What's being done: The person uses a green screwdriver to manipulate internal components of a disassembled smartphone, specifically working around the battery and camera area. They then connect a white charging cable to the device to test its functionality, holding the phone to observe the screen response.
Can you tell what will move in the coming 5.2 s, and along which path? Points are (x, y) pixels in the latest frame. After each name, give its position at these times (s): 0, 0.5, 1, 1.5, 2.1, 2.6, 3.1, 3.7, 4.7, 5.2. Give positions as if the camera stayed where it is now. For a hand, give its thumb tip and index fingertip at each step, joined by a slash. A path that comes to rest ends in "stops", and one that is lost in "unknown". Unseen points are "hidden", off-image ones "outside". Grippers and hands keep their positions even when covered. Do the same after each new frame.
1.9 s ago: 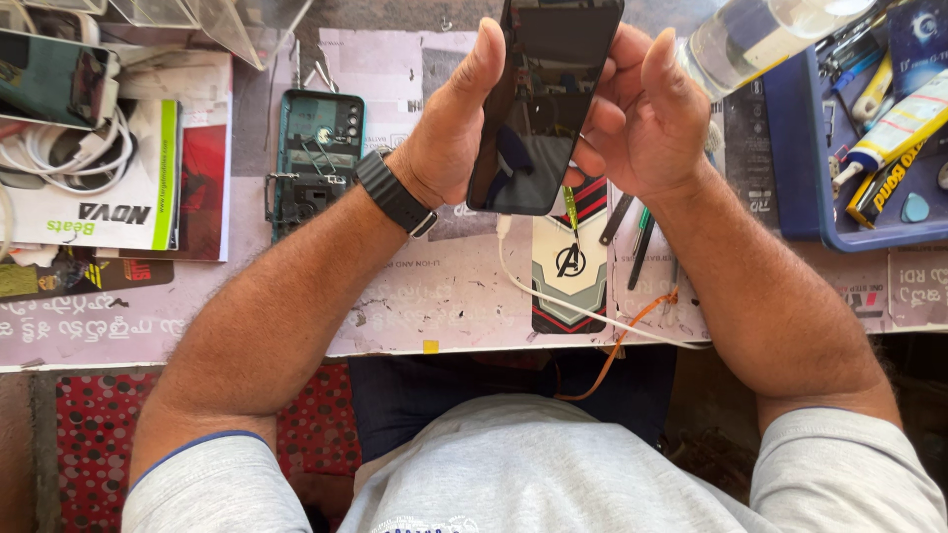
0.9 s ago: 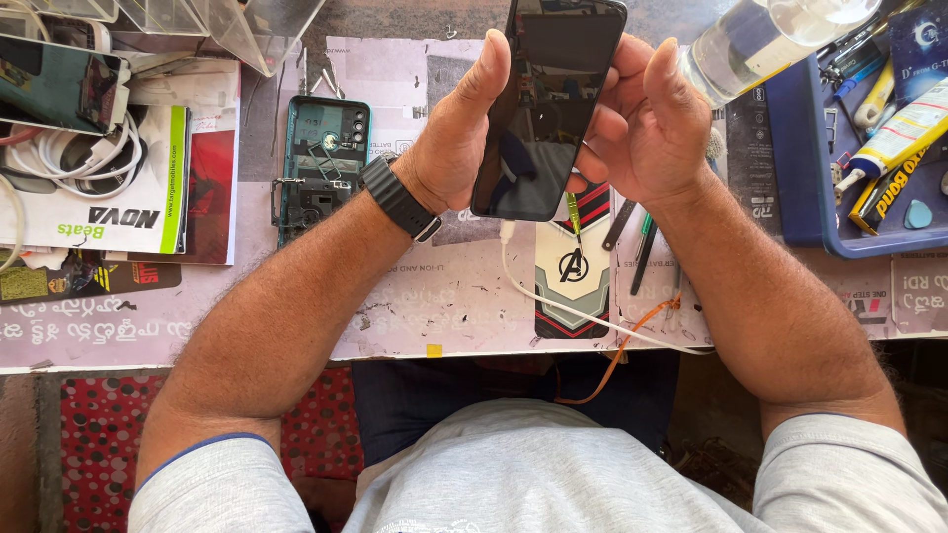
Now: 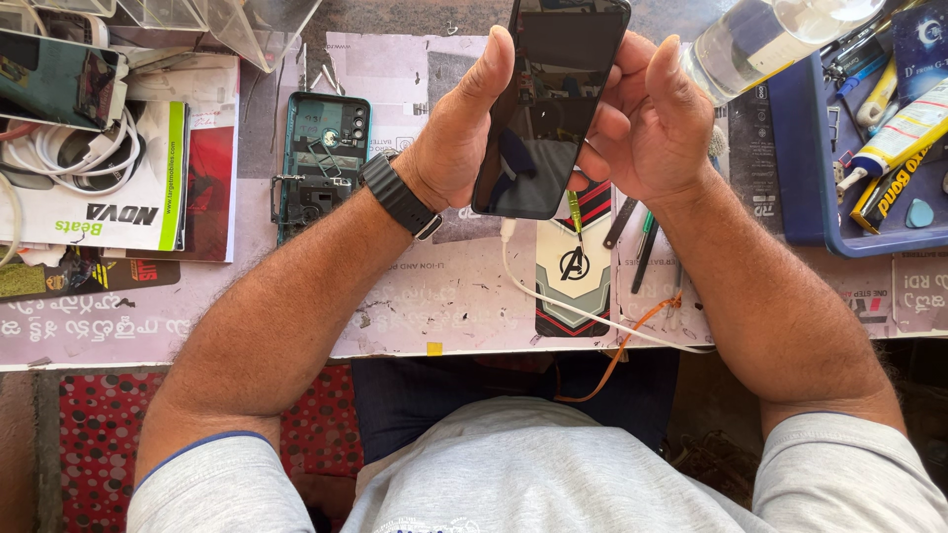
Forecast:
black smartphone: (551, 105) (549, 105) (551, 103) (550, 102) (548, 105) (548, 109) (543, 120) (519, 119) (556, 94) (548, 92)
yellow-green tweezers: (575, 213) (575, 213) (575, 213) (575, 213) (575, 213) (575, 213) (575, 213) (582, 220) (599, 204) (599, 204)
left hand: (484, 44)/(600, 69) (487, 44)/(595, 67) (484, 43)/(599, 67) (486, 40)/(597, 63) (482, 42)/(596, 66) (484, 47)/(598, 71) (493, 63)/(591, 93) (424, 45)/(558, 93) (477, 22)/(609, 61) (473, 35)/(599, 58)
right hand: (688, 44)/(571, 62) (683, 42)/(572, 57) (684, 41)/(571, 60) (685, 40)/(573, 64) (683, 42)/(572, 65) (681, 46)/(566, 66) (678, 56)/(590, 91) (547, 159)/(558, 130) (665, 26)/(587, 68) (697, 59)/(583, 89)

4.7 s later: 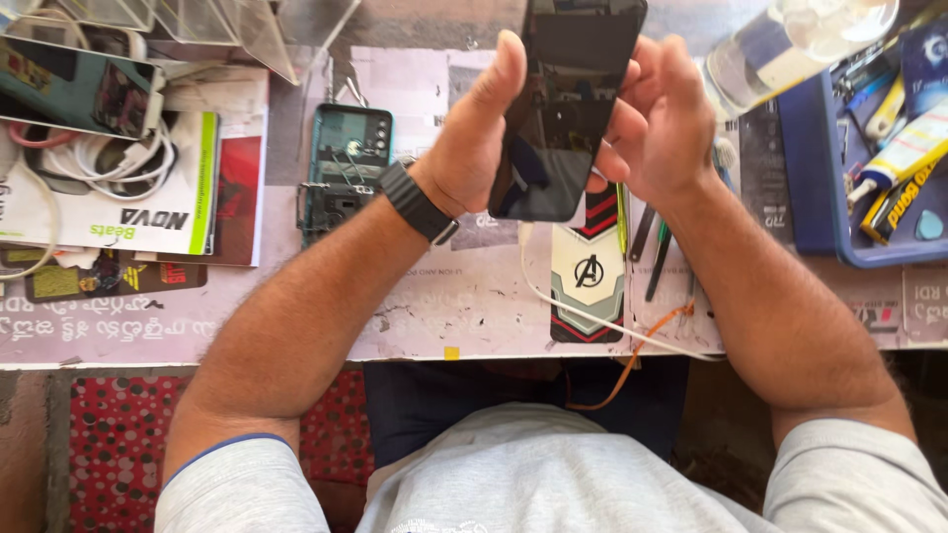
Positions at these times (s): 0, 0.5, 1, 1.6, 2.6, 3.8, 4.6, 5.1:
left hand: (492, 39)/(620, 75) (488, 52)/(610, 72) (497, 53)/(609, 86) (488, 44)/(599, 66) (495, 49)/(597, 61) (504, 58)/(600, 71) stops
right hand: (675, 41)/(598, 81) (707, 74)/(593, 101) (645, 119)/(573, 85) (608, 138)/(563, 76) (604, 138)/(563, 72) (605, 140)/(567, 74) stops

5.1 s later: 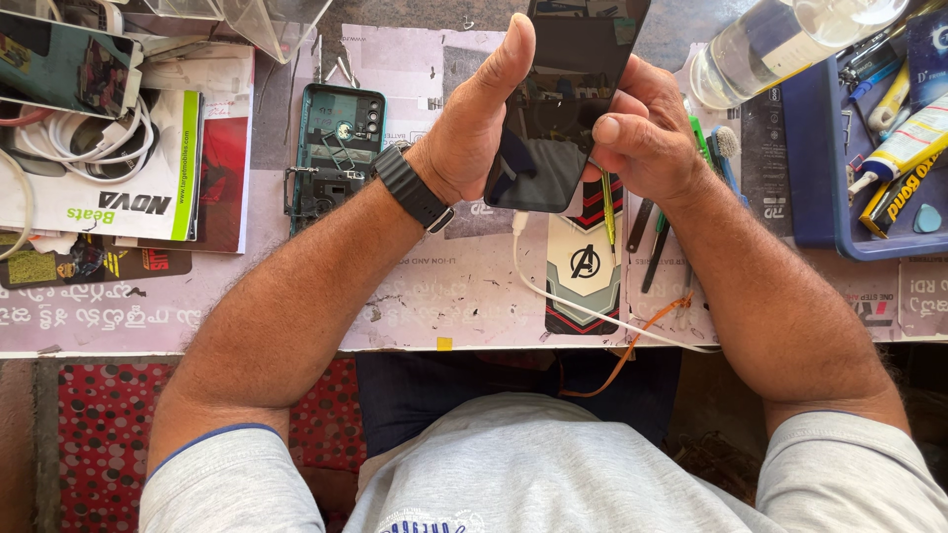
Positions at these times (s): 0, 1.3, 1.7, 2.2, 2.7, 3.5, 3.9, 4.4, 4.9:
left hand: (513, 36)/(604, 52) (510, 38)/(600, 56) (511, 42)/(598, 62) (512, 45)/(601, 63) stops

